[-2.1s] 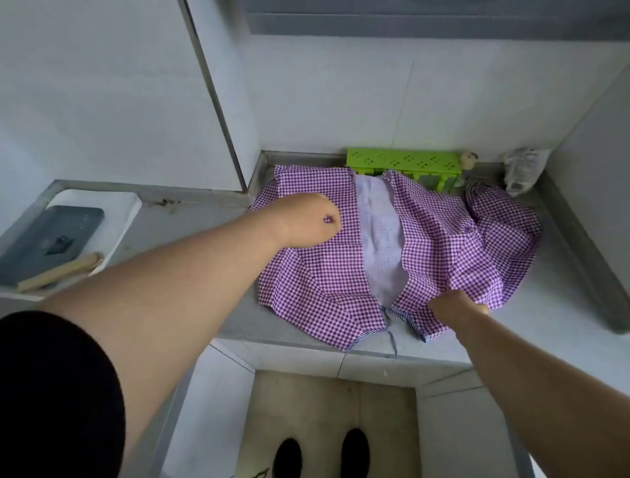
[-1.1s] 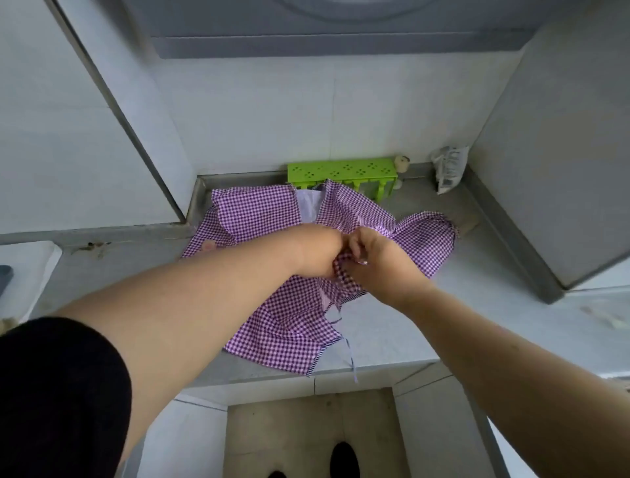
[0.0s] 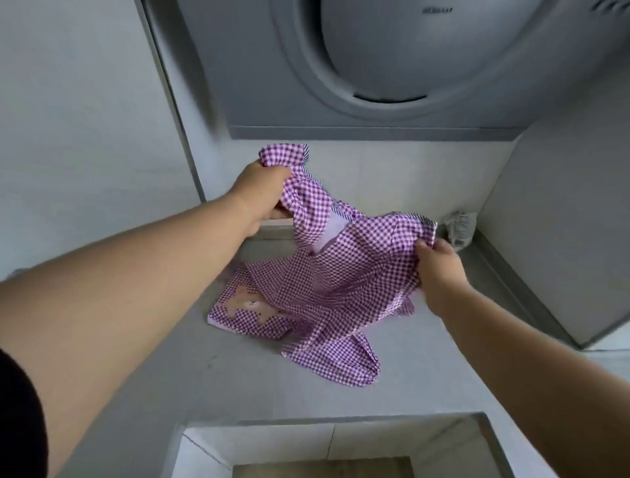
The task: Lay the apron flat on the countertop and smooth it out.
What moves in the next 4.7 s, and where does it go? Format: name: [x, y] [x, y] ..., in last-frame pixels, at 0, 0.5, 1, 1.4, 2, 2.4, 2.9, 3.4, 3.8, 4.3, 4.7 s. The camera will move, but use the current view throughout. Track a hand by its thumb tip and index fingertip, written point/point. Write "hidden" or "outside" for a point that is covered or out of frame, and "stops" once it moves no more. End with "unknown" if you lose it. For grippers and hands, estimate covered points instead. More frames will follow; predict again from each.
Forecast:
purple gingham long-sleeved apron: [330, 281] [355, 244] [339, 302] [297, 315] [345, 301] [367, 348] [398, 340] [448, 347] [412, 324] [370, 344] [354, 365]
left hand: [289, 171]/[296, 173] outside/[280, 4] [341, 120]/[356, 114] [308, 116]/[327, 119] [313, 154]/[320, 163] [392, 194]/[402, 184] [423, 227]/[399, 213] [402, 279]/[403, 268] [344, 266]/[340, 238] [326, 226]/[326, 243] [326, 241]/[322, 257]
right hand: [420, 242]/[413, 243] [463, 21]/[460, 27] [357, 134]/[361, 140] [309, 283]/[306, 265] [540, 249]/[571, 226] [378, 231]/[375, 228] [426, 228]/[420, 218] [498, 236]/[490, 213] [440, 234]/[441, 228] [439, 238]/[434, 239] [414, 258]/[419, 277]

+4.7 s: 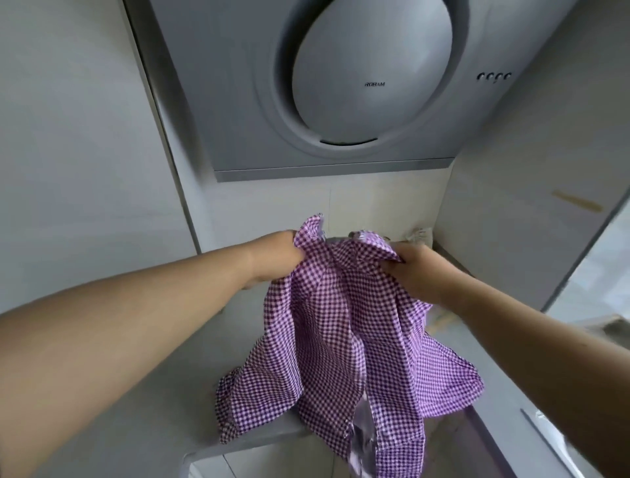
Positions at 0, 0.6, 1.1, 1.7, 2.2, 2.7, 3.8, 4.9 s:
purple gingham long-sleeved apron: [349, 350] [371, 427] outside outside outside outside [342, 326] [346, 345]
left hand: [316, 254]/[314, 267] [325, 356]/[310, 339] [273, 326]/[271, 328] [293, 396]/[307, 378] outside [332, 362]/[325, 368] [288, 255]/[283, 261] [312, 364]/[308, 341]
right hand: [384, 259]/[389, 274] [400, 346]/[408, 354] [542, 283]/[541, 305] [588, 321]/[568, 322] [520, 452]/[525, 460] [486, 327]/[476, 326] [378, 249]/[383, 253] [324, 356]/[318, 336]

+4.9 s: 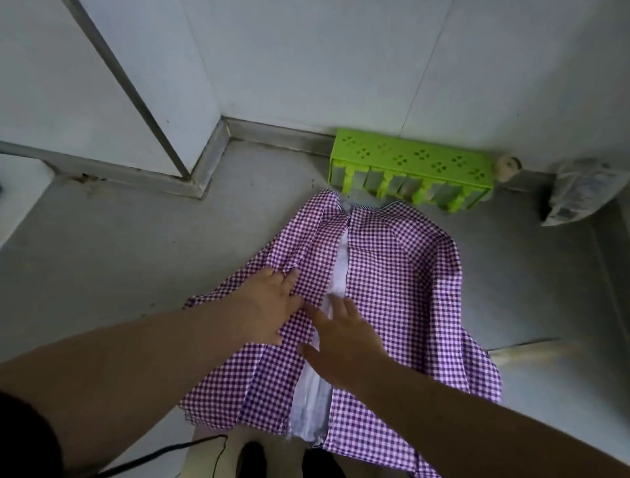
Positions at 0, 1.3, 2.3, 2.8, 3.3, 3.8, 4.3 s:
purple gingham long-sleeved apron: [345, 330] [289, 324] [289, 318] [299, 323] [296, 318] [305, 323] [311, 330]
left hand: [284, 335]/[296, 294] [139, 225]/[145, 209] [162, 288]/[177, 281] [96, 275]/[110, 255] [197, 347]/[237, 272] [208, 347]/[236, 267] [239, 395]/[297, 323]
right hand: [299, 342]/[307, 300] [275, 355]/[300, 304] [275, 350]/[300, 301] [278, 352]/[303, 304] [287, 346]/[326, 343] [311, 362]/[321, 361] [320, 423]/[305, 394]

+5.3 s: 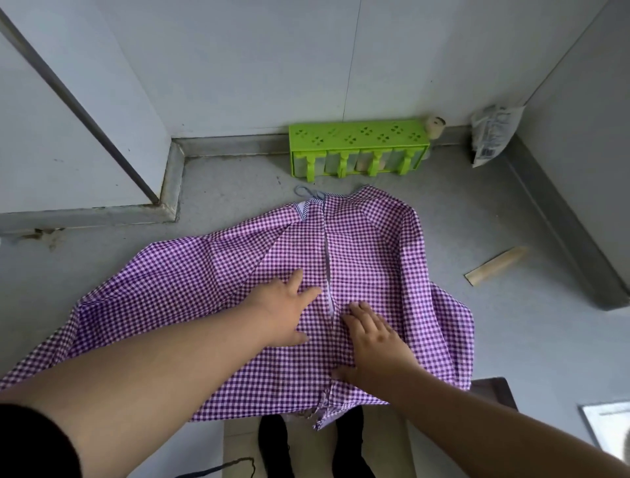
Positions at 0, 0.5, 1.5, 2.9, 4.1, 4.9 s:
purple gingham long-sleeved apron: [320, 306] [325, 304] [349, 284] [335, 279] [338, 277] [344, 297]
left hand: [311, 337]/[324, 283] [341, 322]/[343, 285] [403, 323]/[422, 266] [397, 322]/[436, 269] [396, 320]/[428, 257] [298, 285]/[285, 248]
right hand: [332, 367]/[346, 307] [416, 315]/[439, 298] [578, 215]/[564, 195] [583, 265]/[569, 290] [605, 284]/[598, 302] [407, 278]/[422, 239]

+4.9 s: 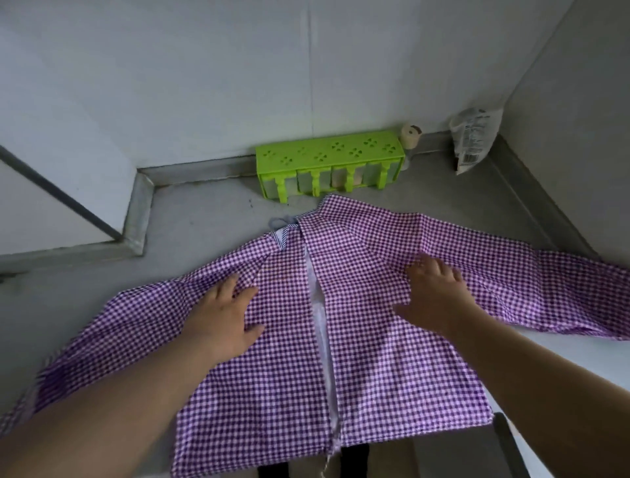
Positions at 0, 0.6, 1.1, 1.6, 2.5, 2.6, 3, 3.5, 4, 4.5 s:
purple gingham long-sleeved apron: [317, 330] [316, 329] [314, 314] [317, 321] [285, 331] [280, 331] [285, 330] [299, 328] [312, 332] [315, 334]
left hand: [267, 320]/[254, 279] [247, 258]/[255, 234] [251, 233]/[249, 222] [224, 292]/[226, 258] [42, 381]/[64, 361] [7, 368]/[21, 354] [144, 406]/[164, 357] [198, 406]/[208, 335] [199, 415]/[211, 324] [203, 426]/[210, 324]
right hand: [384, 305]/[400, 260] [286, 330]/[287, 267] [286, 327]/[288, 265] [291, 324]/[294, 263] [231, 353]/[248, 281] [231, 353]/[248, 282] [234, 352]/[245, 280] [266, 350]/[271, 295] [309, 382]/[327, 374] [316, 388]/[329, 383]

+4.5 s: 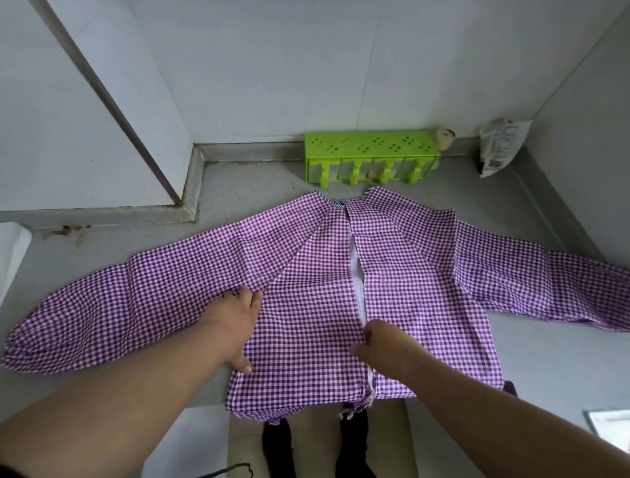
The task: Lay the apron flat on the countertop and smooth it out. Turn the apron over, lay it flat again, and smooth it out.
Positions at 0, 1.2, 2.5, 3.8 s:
left hand: [253, 369]/[260, 285] [303, 345]/[313, 270] [299, 235]/[278, 214] [282, 176]/[275, 197]
right hand: [355, 346]/[365, 344] [378, 358]/[359, 327] [415, 240]/[422, 208] [467, 210]/[471, 211]

